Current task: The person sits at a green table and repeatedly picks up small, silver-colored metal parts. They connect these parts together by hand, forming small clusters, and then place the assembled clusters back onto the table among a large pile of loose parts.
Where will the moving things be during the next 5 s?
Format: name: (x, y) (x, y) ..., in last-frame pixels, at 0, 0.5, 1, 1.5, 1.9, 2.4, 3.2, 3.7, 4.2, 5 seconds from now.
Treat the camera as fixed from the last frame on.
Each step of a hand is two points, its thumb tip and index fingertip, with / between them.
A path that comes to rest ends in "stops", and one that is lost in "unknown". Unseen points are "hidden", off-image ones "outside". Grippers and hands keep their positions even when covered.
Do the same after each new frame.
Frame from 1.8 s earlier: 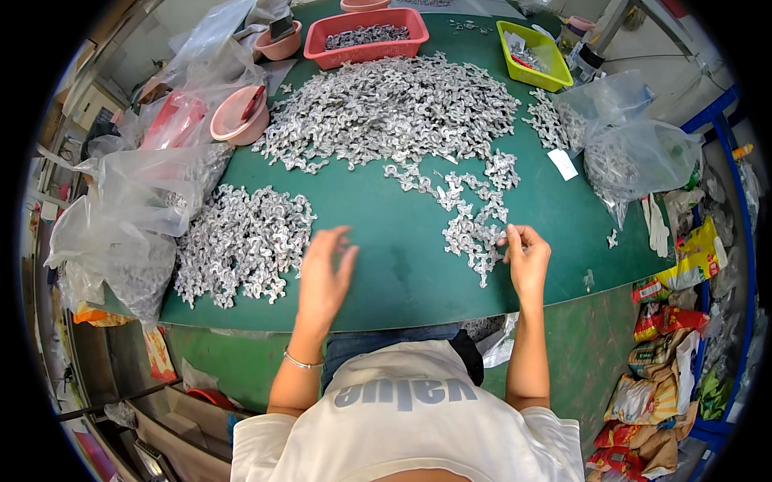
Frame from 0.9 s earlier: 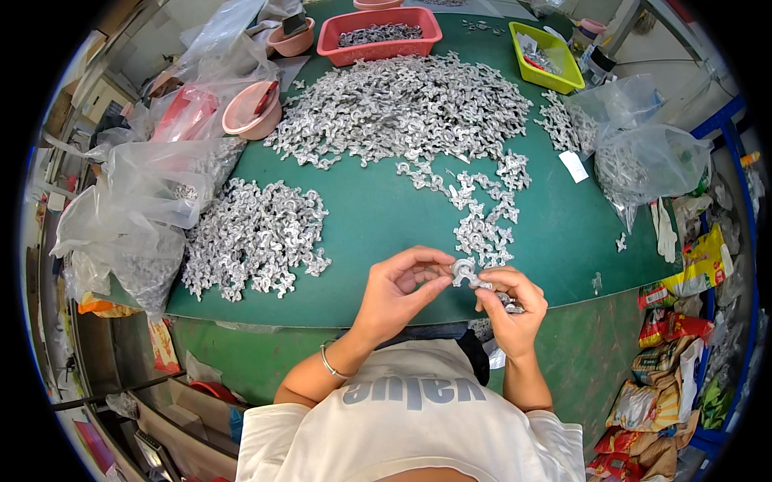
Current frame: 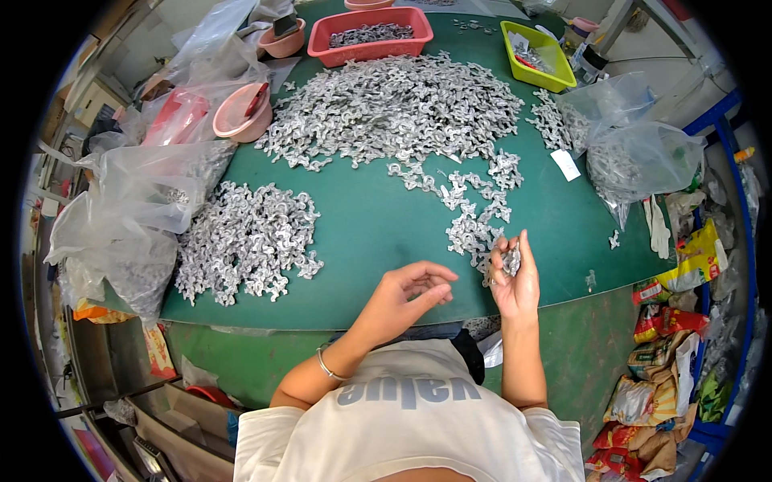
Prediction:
handful of silver metal parts: (510, 261) (519, 219) (506, 274) (519, 298) (521, 302) (522, 314) (521, 337) (522, 345) (521, 342) (520, 336)
silver metal part: hidden (496, 205) (466, 251) (463, 279) (465, 284) (470, 292) (478, 307) (481, 314) (478, 316) (478, 309)
left hand: (446, 289)/(453, 278) (445, 287)/(453, 276) (450, 272)/(454, 253) (456, 290)/(459, 257) (452, 295)/(459, 263) (450, 298)/(460, 271) (458, 307)/(474, 284) (463, 312)/(479, 291) (460, 317)/(475, 293) (458, 315)/(472, 289)
right hand: (526, 233)/(512, 247) (502, 211)/(503, 207) (473, 262)/(476, 252) (483, 286)/(489, 264) (484, 290)/(491, 275) (481, 304)/(494, 290) (473, 335)/(499, 321) (472, 343)/(500, 329) unknown

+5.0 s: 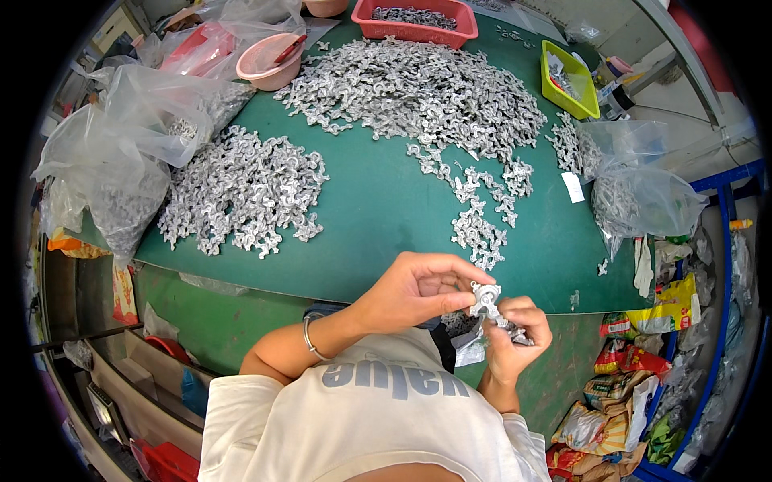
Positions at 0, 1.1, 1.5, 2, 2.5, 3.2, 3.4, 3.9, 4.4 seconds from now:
handful of silver metal parts: (519, 335) (522, 287) (520, 275) (510, 283) (524, 304) (524, 307) (525, 309) (527, 315) (522, 309)
silver metal part: hidden hidden (454, 236) (468, 277) (483, 284) (484, 289) stops
left hand: (468, 303)/(486, 280) (459, 272)/(461, 260) (448, 235)/(453, 228) (457, 263)/(467, 254) (459, 286)/(470, 271) (458, 288)/(471, 274) (462, 288)/(474, 276) (463, 290)/(475, 276) (467, 271)/(471, 281)
right hand: (482, 324)/(505, 311) (539, 264)/(531, 268) (506, 260)/(505, 249) (490, 271)/(485, 255) (496, 287)/(503, 273) (500, 292)/(502, 282) (500, 295)/(502, 285) (501, 302)/(508, 292) (516, 293)/(508, 295)

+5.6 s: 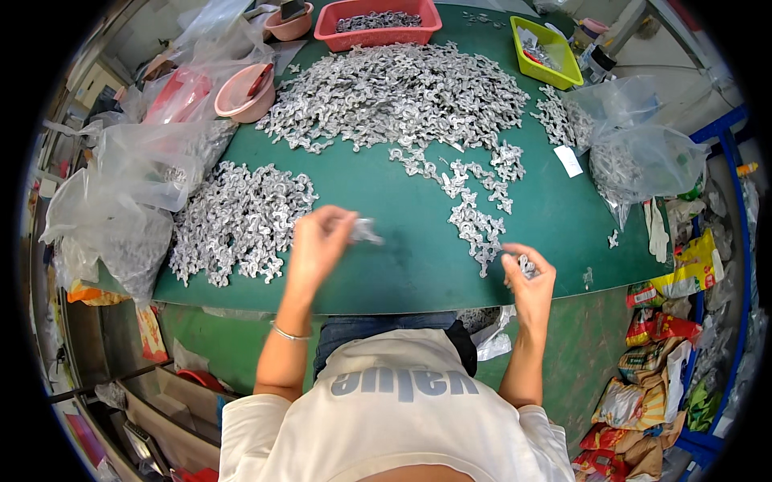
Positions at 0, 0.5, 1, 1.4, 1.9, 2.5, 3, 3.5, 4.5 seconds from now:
handful of silver metal parts: (527, 266) (520, 270) (511, 274) (520, 298) (523, 313) (522, 316) (531, 264) (526, 274) (515, 297)
silver metal part: hidden (481, 247) (459, 260) (466, 279) (468, 289) (468, 290) (422, 250) hidden hidden
silver metal part: hidden hidden hidden hidden hidden hidden hidden (491, 231) (457, 278)
left hand: (351, 218)/(351, 223) (352, 230)/(347, 214) (445, 270)/(454, 246) (443, 285)/(454, 263) (444, 292)/(459, 268) (445, 291)/(461, 270) (397, 254)/(403, 234) (328, 236)/(329, 215) (432, 282)/(441, 257)
right hand: (502, 260)/(504, 250) (481, 240)/(488, 234) (480, 263)/(480, 257) (482, 291)/(492, 274) (479, 306)/(496, 288) (477, 309)/(496, 293) (501, 257)/(505, 242) (487, 230)/(491, 225) (483, 283)/(489, 269)

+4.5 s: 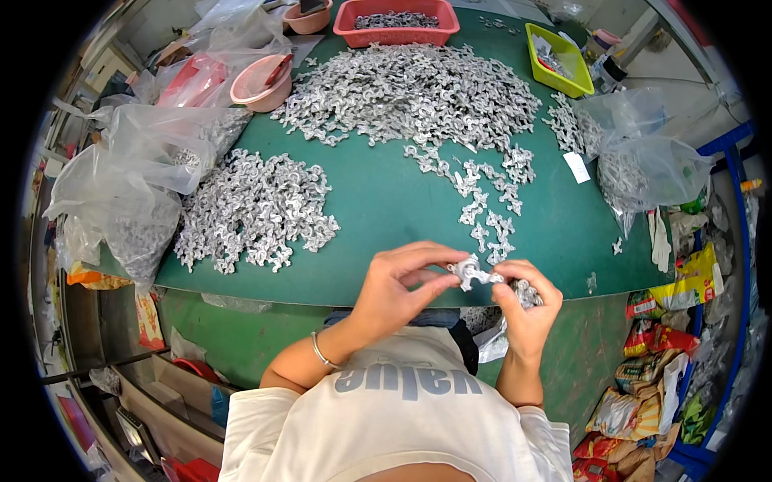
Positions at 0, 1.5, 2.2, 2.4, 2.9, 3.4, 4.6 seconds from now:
handful of silver metal parts: (526, 294) (506, 277) (513, 302) (514, 305) (530, 329) (538, 258) (511, 294)
silver metal part: hidden (484, 277) (482, 279) (484, 282) (499, 296) (355, 231) hidden
left hand: (446, 275)/(457, 251) (472, 286)/(481, 256) (462, 269)/(468, 286) (466, 267)/(468, 289) (484, 265)/(481, 292) (347, 212)/(342, 220) (457, 257)/(464, 248)
right hand: (496, 279)/(502, 265) (515, 264)/(500, 245) (516, 277)/(502, 285) (521, 282)/(505, 290) (520, 327)/(514, 311) (516, 249)/(520, 236) (487, 276)/(483, 256)

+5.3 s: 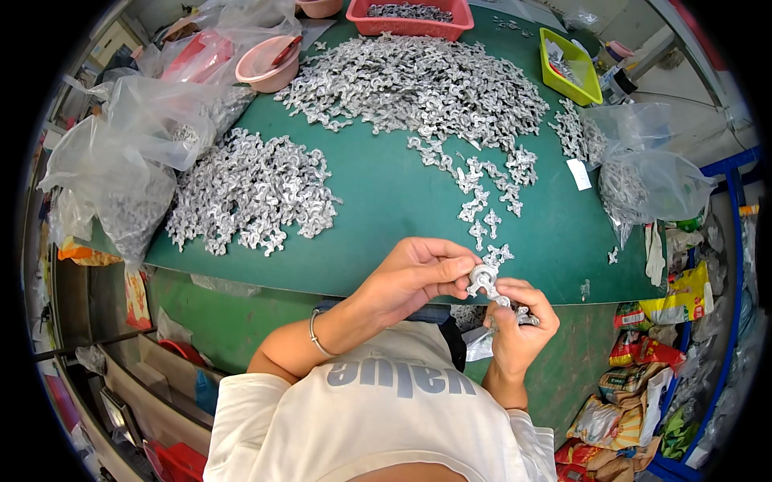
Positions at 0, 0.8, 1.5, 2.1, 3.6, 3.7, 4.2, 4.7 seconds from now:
handful of silver metal parts: (523, 317) (526, 335) (498, 323) (496, 327) (533, 299) (539, 299) (543, 295) (548, 291)
silver metal part: (485, 281) (492, 301) (486, 278) (483, 284) hidden hidden hidden hidden
silver metal part: hidden hidden hidden hidden hidden hidden (499, 251) (523, 266)
left hand: (464, 259)/(477, 263) (473, 277)/(487, 276) (470, 258)/(461, 271) unknown
right hand: (483, 306)/(499, 289) (489, 333)/(507, 309) (528, 277)/(497, 280) (524, 283)/(491, 289) (550, 276)/(540, 287) (556, 275)/(548, 282) (509, 264)/(515, 254) (533, 273)/(528, 274)

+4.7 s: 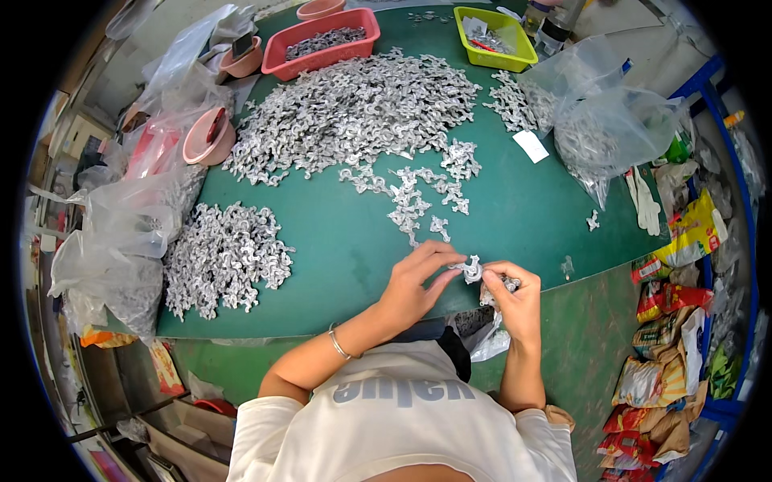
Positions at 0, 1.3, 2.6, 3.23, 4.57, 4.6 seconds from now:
handful of silver metal parts: (508, 287) (386, 293) (480, 271) (456, 279) (437, 289) (438, 288)
silver metal part: (470, 269) (347, 280) hidden hidden hidden hidden
silver metal part: hidden (416, 251) (416, 251) (421, 266) (422, 284) (423, 283)
left hand: (455, 277)/(462, 255) (328, 295)/(314, 282) (412, 271)/(402, 243) (393, 267)/(399, 269) stops
right hand: (485, 273)/(482, 275) (367, 274)/(360, 268) (497, 242)/(485, 243) (431, 270)/(427, 251) (442, 256)/(425, 269) (443, 254)/(426, 266)

